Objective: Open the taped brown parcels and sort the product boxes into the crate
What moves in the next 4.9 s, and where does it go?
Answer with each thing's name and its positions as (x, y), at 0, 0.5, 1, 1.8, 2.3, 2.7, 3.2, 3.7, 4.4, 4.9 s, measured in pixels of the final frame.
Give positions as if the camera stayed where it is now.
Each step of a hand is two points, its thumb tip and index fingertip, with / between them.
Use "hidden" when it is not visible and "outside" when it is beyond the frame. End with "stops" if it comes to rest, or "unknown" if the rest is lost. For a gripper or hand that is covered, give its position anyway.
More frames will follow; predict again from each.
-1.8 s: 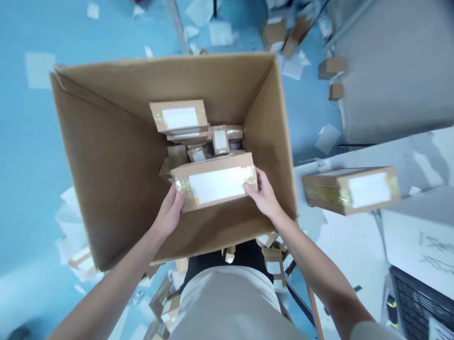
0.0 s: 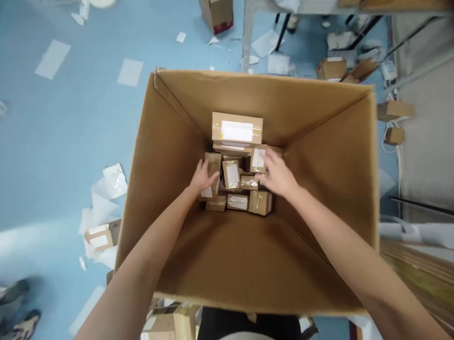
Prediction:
long taped brown parcel with white labels: (237, 129) (237, 139) hidden outside outside outside outside outside outside outside
left hand: (220, 173)/(209, 159) (216, 146)/(210, 139) unknown
right hand: (259, 172)/(265, 156) (257, 159)/(265, 159) unknown

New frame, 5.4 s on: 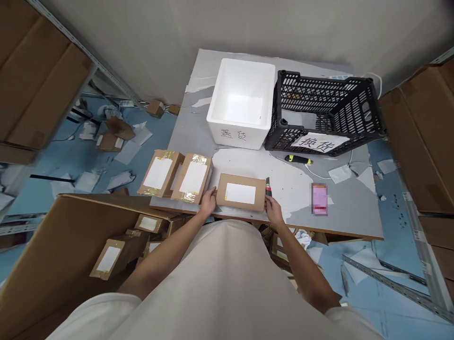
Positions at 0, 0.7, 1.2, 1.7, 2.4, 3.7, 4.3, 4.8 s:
long taped brown parcel with white labels: (241, 193) (244, 186) (244, 186) (244, 186) (243, 186) (248, 187) stops
red and black utility knife: (269, 190) (269, 190) (270, 193) (278, 176) (246, 186) (282, 191) (274, 194) (274, 194)
left hand: (215, 195)/(218, 188) (223, 182)/(223, 187) (223, 186)/(219, 181) (233, 201)/(241, 195) (229, 200)/(239, 195) (240, 198)/(238, 177) stops
right hand: (266, 200)/(262, 196) (267, 187)/(263, 190) (261, 205)/(268, 200) (278, 189)/(279, 174) (258, 190)/(239, 183) (282, 204)/(285, 193) (296, 199)/(305, 194) (299, 198)/(305, 194)

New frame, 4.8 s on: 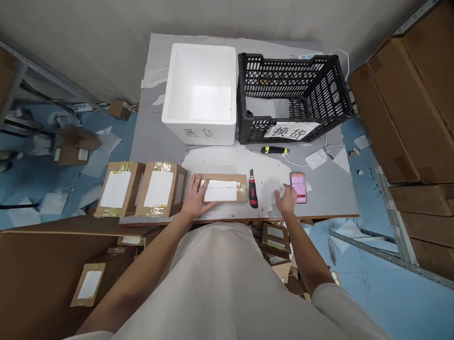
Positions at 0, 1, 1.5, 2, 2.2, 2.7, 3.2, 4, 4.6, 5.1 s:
red and black utility knife: (253, 190) (257, 199) (258, 199) (271, 210) (256, 194) (245, 189) (251, 200) (259, 198) (264, 201) (271, 208)
left hand: (216, 202)/(209, 180) (220, 204)/(213, 174) (220, 204)/(213, 175) (224, 200)/(211, 172) (224, 196)/(206, 177) (214, 206)/(212, 191) (211, 178)/(205, 168) (224, 204)/(220, 173) stops
right hand: (277, 191)/(283, 185) (260, 210)/(262, 195) (261, 210)/(261, 195) (271, 219)/(271, 203) (256, 202)/(255, 196) (244, 196)/(244, 191) (251, 204)/(250, 200) (260, 204)/(261, 193) (264, 209)/(263, 197) (270, 213)/(269, 201)

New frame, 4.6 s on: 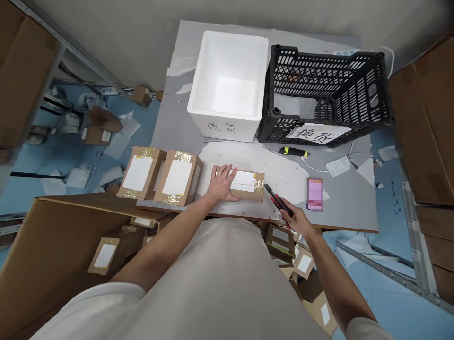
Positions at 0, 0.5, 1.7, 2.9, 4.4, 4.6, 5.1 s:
long taped brown parcel with white labels: (240, 184) (239, 184) (239, 185) (238, 190) (241, 190) (244, 190) (247, 193)
red and black utility knife: (279, 203) (286, 211) (284, 198) (266, 199) (250, 192) (285, 200) (293, 210)
left hand: (238, 199)/(237, 169) (239, 198)/(237, 169) (237, 197)/(224, 165) (216, 203)/(216, 193) (225, 204)/(232, 201) stops
right hand: (280, 211)/(278, 198) (285, 216)/(284, 204) (285, 204)/(281, 203) (267, 204)/(263, 201) (261, 196)/(259, 193) (289, 204)/(291, 201) (307, 219)/(308, 218)

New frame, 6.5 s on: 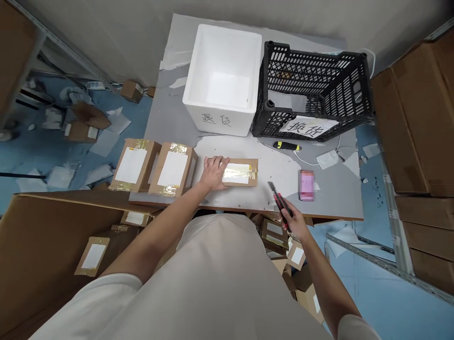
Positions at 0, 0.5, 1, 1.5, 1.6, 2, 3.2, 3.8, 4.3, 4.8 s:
red and black utility knife: (281, 204) (255, 177) (256, 199) (270, 169) (271, 170) (272, 187) (293, 185) (267, 178) (266, 194) (266, 194)
left hand: (229, 187)/(230, 159) (227, 187)/(226, 173) (230, 159)/(228, 143) (221, 179)/(208, 170) (224, 179)/(216, 161) (234, 191)/(229, 160) (234, 191)/(229, 160) (229, 188)/(235, 182) (230, 189)/(236, 182) (221, 183)/(219, 166)
right hand: (281, 209)/(280, 198) (254, 180)/(252, 180) (258, 197)/(254, 198) (272, 170)/(270, 171) (272, 172)/(270, 173) (272, 193)/(271, 195) (295, 193)/(291, 192) (263, 189)/(271, 181) (247, 169)/(243, 162) (253, 156)/(245, 153)

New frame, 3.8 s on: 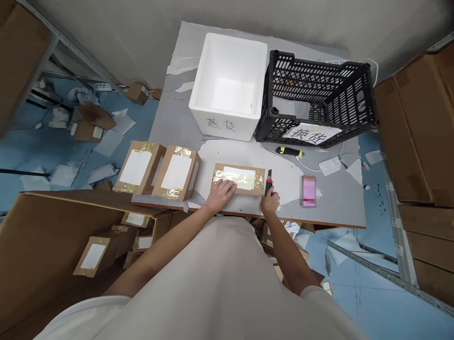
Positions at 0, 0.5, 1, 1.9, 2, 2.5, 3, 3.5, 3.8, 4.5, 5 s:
red and black utility knife: (269, 184) (268, 200) stops
left hand: (232, 193)/(238, 187) (233, 194)/(238, 187) (224, 188)/(223, 171) (226, 184)/(215, 162) (230, 184)/(214, 161) (221, 190)/(223, 178) (216, 198)/(220, 160) (217, 193)/(219, 156) (216, 196)/(218, 158) (217, 196)/(219, 158) (221, 199)/(221, 161)
right hand: (265, 195)/(273, 187) (250, 175)/(246, 167) (256, 162)/(249, 159) (257, 195)/(253, 195) (255, 197)/(251, 196) (251, 188)/(251, 182) (257, 194)/(257, 169) (267, 197)/(270, 168) (262, 184)/(255, 175) (248, 181)/(248, 167) (242, 184)/(235, 170)

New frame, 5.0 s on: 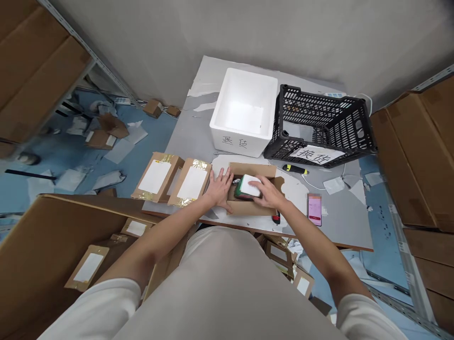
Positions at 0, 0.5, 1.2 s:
long taped brown parcel with white labels: (251, 190) (255, 167) (256, 165)
green and white product box: (248, 187) (259, 210) (249, 207)
left hand: (233, 211)/(234, 175) (235, 180)/(240, 153) (248, 220)/(248, 191)
right hand: (255, 197)/(249, 184) (270, 225)/(263, 209) (251, 213)/(248, 200)

